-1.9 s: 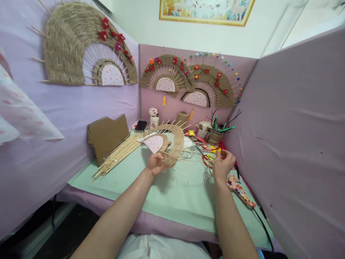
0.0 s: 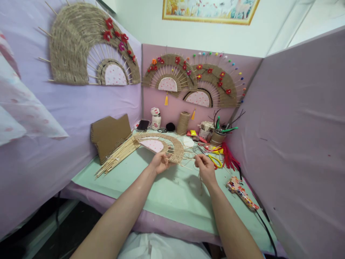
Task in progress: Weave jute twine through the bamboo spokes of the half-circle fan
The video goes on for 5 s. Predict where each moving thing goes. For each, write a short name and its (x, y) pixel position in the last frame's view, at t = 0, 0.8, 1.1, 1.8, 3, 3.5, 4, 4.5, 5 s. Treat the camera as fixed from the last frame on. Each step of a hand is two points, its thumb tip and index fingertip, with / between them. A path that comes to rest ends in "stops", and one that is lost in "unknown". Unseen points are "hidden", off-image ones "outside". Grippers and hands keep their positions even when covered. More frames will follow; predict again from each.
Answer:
half-circle woven fan with bamboo spokes: (161, 144) (165, 143) (166, 144) (166, 144) (168, 145) (168, 149) (164, 150) (169, 148) (171, 147)
loose strand of jute twine: (192, 158) (195, 159) (195, 159) (195, 160) (199, 165) (197, 168) (189, 159) (190, 163) (193, 165)
left hand: (167, 158)/(174, 150) (170, 161)/(178, 149) (171, 161)/(178, 149) (170, 161)/(177, 149) (169, 161)/(177, 151) (164, 152)/(173, 152) (157, 152)/(165, 152) (159, 151)/(169, 150) (159, 151)/(171, 151)
right hand: (196, 157)/(195, 159) (191, 158)/(190, 162) (192, 157)/(191, 161) (194, 157)/(192, 159) (203, 153)/(201, 154) (199, 155)/(196, 155) (189, 161)/(186, 164) stops

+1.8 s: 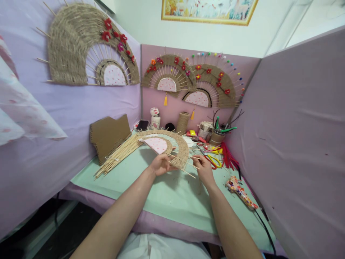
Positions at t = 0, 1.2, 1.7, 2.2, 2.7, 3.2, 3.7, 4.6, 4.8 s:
half-circle woven fan with bamboo spokes: (165, 144) (168, 145) (167, 149) (163, 151) (169, 148) stops
loose strand of jute twine: (194, 160) (198, 165) (196, 168) (189, 159) (190, 164) (192, 165) (194, 166) (196, 165) (196, 160)
left hand: (170, 161)/(177, 149) (168, 161)/(176, 151) (163, 152)/(173, 152) (156, 152)/(165, 152) (158, 151)/(168, 150) stops
right hand: (193, 157)/(192, 159) (202, 153)/(201, 154) (198, 155)/(195, 155) (188, 161)/(186, 164) (186, 163)/(186, 166) (186, 162)/(187, 165) (188, 161)/(188, 164) (197, 157)/(195, 157) (199, 156)/(197, 155)

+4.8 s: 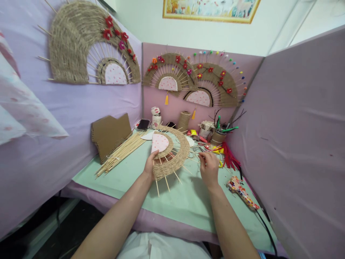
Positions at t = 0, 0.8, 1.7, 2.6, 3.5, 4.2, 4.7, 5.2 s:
half-circle woven fan with bamboo spokes: (170, 147) (170, 147) (175, 149) (175, 149) (169, 144) (175, 149) (177, 150) (177, 150)
loose strand of jute twine: (197, 160) (198, 158) (197, 167) (198, 172) (199, 162) (200, 175) (201, 174) (202, 172)
right hand: (200, 156)/(198, 155) (205, 155)/(203, 154) (195, 158)/(192, 157) (194, 159)/(192, 159) (202, 155)/(199, 158) (192, 162)/(192, 151) (201, 155)/(198, 156) (202, 155)/(202, 158)

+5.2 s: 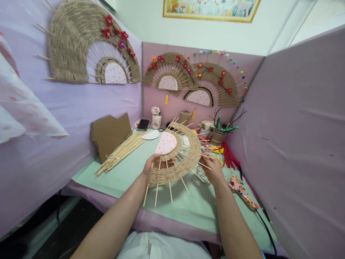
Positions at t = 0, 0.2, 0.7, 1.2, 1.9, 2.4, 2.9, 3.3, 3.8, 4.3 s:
half-circle woven fan with bamboo spokes: (177, 150) (178, 150) (177, 152) (177, 156) (175, 151) (177, 152) (176, 160) (177, 162) (176, 166) (176, 168)
loose strand of jute twine: (202, 172) (203, 170) (207, 166) (206, 168) (204, 168) (204, 169) (205, 168) (205, 163) (207, 168) (208, 163)
right hand: (202, 155)/(202, 157) (206, 153)/(207, 159) (215, 151)/(214, 153) (210, 153)/(210, 155) (208, 154)/(208, 153) (207, 154)/(204, 151) (205, 154)/(202, 154) (201, 156)/(198, 157) (205, 155)/(201, 154) (210, 153)/(208, 154)

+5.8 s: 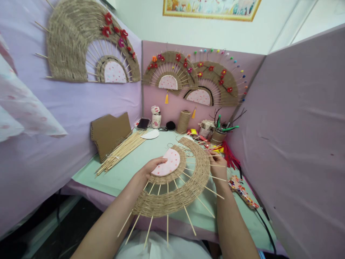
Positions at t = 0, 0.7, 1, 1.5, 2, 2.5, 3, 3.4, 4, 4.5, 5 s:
half-circle woven fan with bamboo spokes: (177, 173) (174, 171) (167, 166) (168, 175) (168, 182) (169, 184) (171, 175) (171, 170) (171, 175) (171, 180) (171, 186)
loose strand of jute twine: (208, 154) (205, 150) (183, 150) (194, 150) (193, 149) (192, 150) (180, 150) (180, 152) (181, 151) (175, 149) (178, 150)
left hand: (167, 161)/(172, 159) (164, 160)/(169, 158) (156, 157)/(162, 152) (159, 163)/(163, 161) (161, 169)/(165, 167) (161, 171)/(166, 168) (160, 163)/(165, 160) (159, 160)/(164, 158) (162, 163)/(166, 160) (163, 168)/(168, 165) (164, 172)/(170, 169)
right hand: (207, 152)/(205, 154) (206, 150)/(204, 152) (198, 145)/(196, 146) (198, 149)/(197, 150) (204, 151)/(205, 151) (201, 156)/(202, 154) (191, 159)/(190, 154) (195, 149)/(192, 150) (194, 152)/(193, 154) (200, 148)/(200, 152) (206, 146)/(204, 146)

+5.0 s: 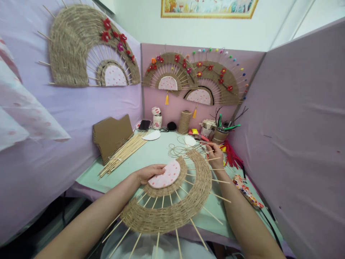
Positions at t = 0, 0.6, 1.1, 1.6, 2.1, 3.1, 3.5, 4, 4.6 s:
half-circle woven fan with bamboo spokes: (173, 186) (173, 189) (174, 189) (173, 195) (173, 198) (174, 188) (174, 187) stops
left hand: (166, 173)/(172, 169) (167, 175)/(174, 172) (167, 175)/(174, 171) (167, 180)/(174, 176) (168, 182)/(175, 180) (167, 174)/(174, 169) (167, 173)/(174, 169) (166, 171)/(172, 165) (166, 170)/(171, 165)
right hand: (207, 146)/(206, 146) (207, 145)/(205, 146) (200, 150)/(200, 153) (200, 153)/(201, 155) (203, 154)/(205, 156) (204, 147)/(200, 147) (199, 151)/(196, 151) (202, 150)/(199, 151) (207, 147)/(209, 151)

